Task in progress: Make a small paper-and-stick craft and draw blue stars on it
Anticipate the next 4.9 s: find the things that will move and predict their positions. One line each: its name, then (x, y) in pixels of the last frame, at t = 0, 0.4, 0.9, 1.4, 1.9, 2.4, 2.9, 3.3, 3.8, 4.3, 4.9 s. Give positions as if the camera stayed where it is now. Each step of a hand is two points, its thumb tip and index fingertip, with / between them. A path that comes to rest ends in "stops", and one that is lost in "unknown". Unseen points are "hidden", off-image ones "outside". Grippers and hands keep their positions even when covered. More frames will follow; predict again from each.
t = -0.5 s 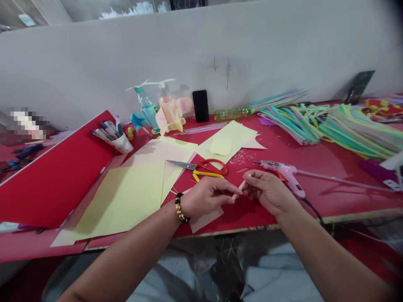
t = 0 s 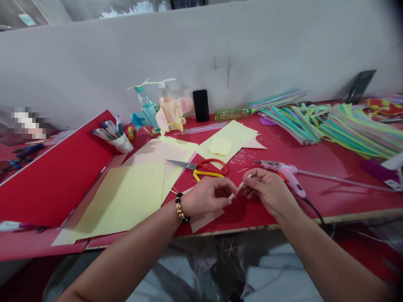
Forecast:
narrow folded pink paper strip: (239, 190) (235, 194) (234, 195) (231, 198) (231, 198) (229, 195) (226, 185) (223, 181) stops
pink hot glue gun: (285, 173) (285, 173) (285, 173) (285, 173) (285, 173) (285, 173) (285, 171) (278, 165) (271, 177) (266, 178) (265, 178)
left hand: (236, 201)/(238, 195) (236, 200)/(229, 208) (234, 197)/(226, 210) (231, 197)/(229, 200) (231, 197)/(229, 200) (231, 193)/(225, 196) (228, 182)/(224, 186) (225, 177)/(221, 182) stops
right hand: (242, 177)/(245, 180) (237, 185)/(238, 184) (238, 185)/(237, 181) (233, 189)/(233, 188) (234, 187)/(234, 189) (247, 178)/(244, 172) (286, 183)/(292, 182) (273, 184)/(276, 175) (266, 189)/(264, 181) (263, 192)/(259, 182) (262, 191)/(258, 184)

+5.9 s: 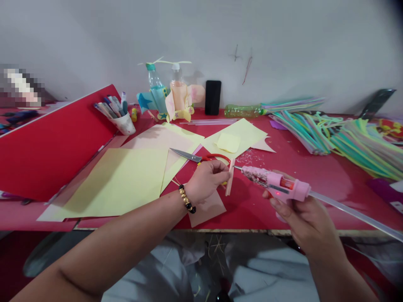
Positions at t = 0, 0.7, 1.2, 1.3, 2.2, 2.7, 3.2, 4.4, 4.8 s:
narrow folded pink paper strip: (230, 177) (230, 177) (230, 177) (230, 177) (229, 173) (228, 171) (226, 168) (221, 160) (220, 159)
pink hot glue gun: (281, 185) (280, 185) (280, 185) (280, 184) (278, 186) (275, 188) (271, 191) (267, 194) (282, 179)
left hand: (231, 174)/(229, 177) (231, 174)/(229, 176) (232, 173)/(229, 176) (231, 174)/(229, 176) (232, 170)/(229, 175) (231, 167)/(227, 171) (228, 165)/(226, 168) (224, 156)/(219, 161) (222, 154)/(218, 160)
right hand: (272, 199)/(267, 183) (271, 200)/(269, 176) (271, 200)/(269, 178) (270, 199)/(270, 175) (269, 202)/(268, 178) (266, 205)/(264, 181) (265, 206)/(265, 180) (266, 209)/(263, 181) (275, 195)/(278, 190)

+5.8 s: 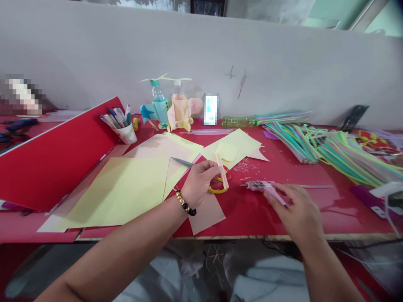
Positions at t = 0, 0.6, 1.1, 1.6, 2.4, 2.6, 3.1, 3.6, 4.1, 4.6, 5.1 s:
narrow folded pink paper strip: (222, 171) (224, 172) (225, 173) (226, 173) (229, 172) (230, 173) (230, 173) (230, 174) (231, 175) stops
left hand: (224, 166)/(220, 171) (225, 169)/(223, 174) (226, 170)/(223, 174) (227, 169)/(224, 175) (230, 171)/(228, 174) (231, 171)/(229, 175) (231, 172)/(230, 175) (232, 174)/(231, 176) stops
right hand: (266, 193)/(269, 186) (226, 190)/(230, 187) (230, 188)/(231, 186) (234, 186)/(234, 186) (239, 185)/(238, 186) (240, 185)/(239, 186) (241, 186)/(240, 189) (239, 187)/(238, 185) (241, 188)/(238, 186) (241, 189)/(238, 188) (242, 189)/(239, 189)

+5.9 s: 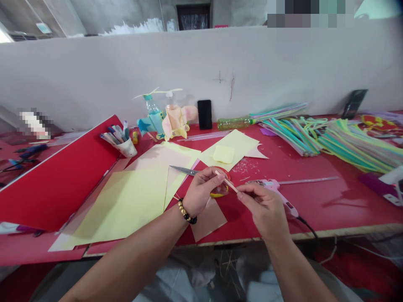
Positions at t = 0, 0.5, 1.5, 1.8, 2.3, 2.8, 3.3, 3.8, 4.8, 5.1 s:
left hand: (225, 175)/(226, 179) (225, 173)/(227, 178) (224, 172)/(222, 182) (221, 169)/(223, 183) (237, 189)/(232, 189) (221, 170)/(227, 180) (220, 169)/(225, 179) (235, 186)/(232, 186) (219, 168)/(225, 179) (216, 166)/(227, 174)
right hand: (239, 192)/(236, 192) (239, 193)/(236, 191) (233, 192)/(232, 200) (233, 193)/(233, 199) (233, 193)/(232, 200) (233, 193)/(231, 197) (231, 197)/(228, 196) (233, 195)/(230, 194) (230, 198)/(226, 195) (230, 198)/(227, 195)

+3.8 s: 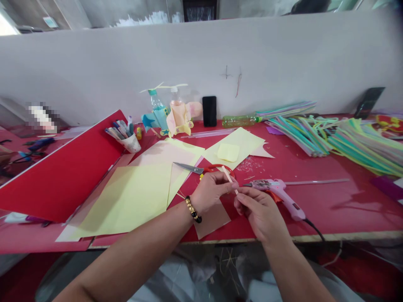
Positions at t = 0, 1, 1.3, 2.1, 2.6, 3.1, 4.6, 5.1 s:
narrow folded pink paper strip: (230, 179) (229, 185) (229, 182) (229, 183) (229, 187) (229, 188) (248, 166) (251, 165)
left hand: (241, 184)/(237, 185) (224, 166)/(230, 177) (222, 164)/(232, 173) (240, 183)/(237, 189) (230, 171)/(233, 181) (226, 168)/(232, 181) (198, 149)/(208, 155) (199, 150)/(210, 155)
right hand: (238, 194)/(235, 192) (235, 196)/(231, 194) (235, 197)/(232, 194) (233, 195)/(231, 204) (233, 198)/(229, 201) (233, 200)/(229, 203) (256, 167)/(255, 171) (262, 165)/(260, 168)

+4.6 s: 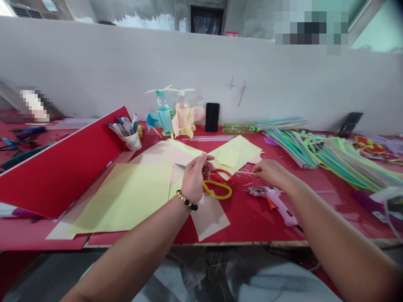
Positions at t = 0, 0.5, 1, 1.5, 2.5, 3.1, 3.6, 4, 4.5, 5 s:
narrow folded pink paper strip: (247, 173) (249, 172) (245, 157) hidden hidden hidden hidden hidden hidden hidden
left hand: (207, 154)/(214, 159) (208, 154)/(216, 160) (209, 154)/(217, 161) (207, 154)/(216, 160) (211, 155)/(215, 160) (206, 257)/(210, 251) (205, 244)/(211, 235) (209, 240)/(217, 234) stops
right hand: (255, 174)/(254, 178) (260, 173)/(257, 175) (251, 161)/(250, 160) unknown

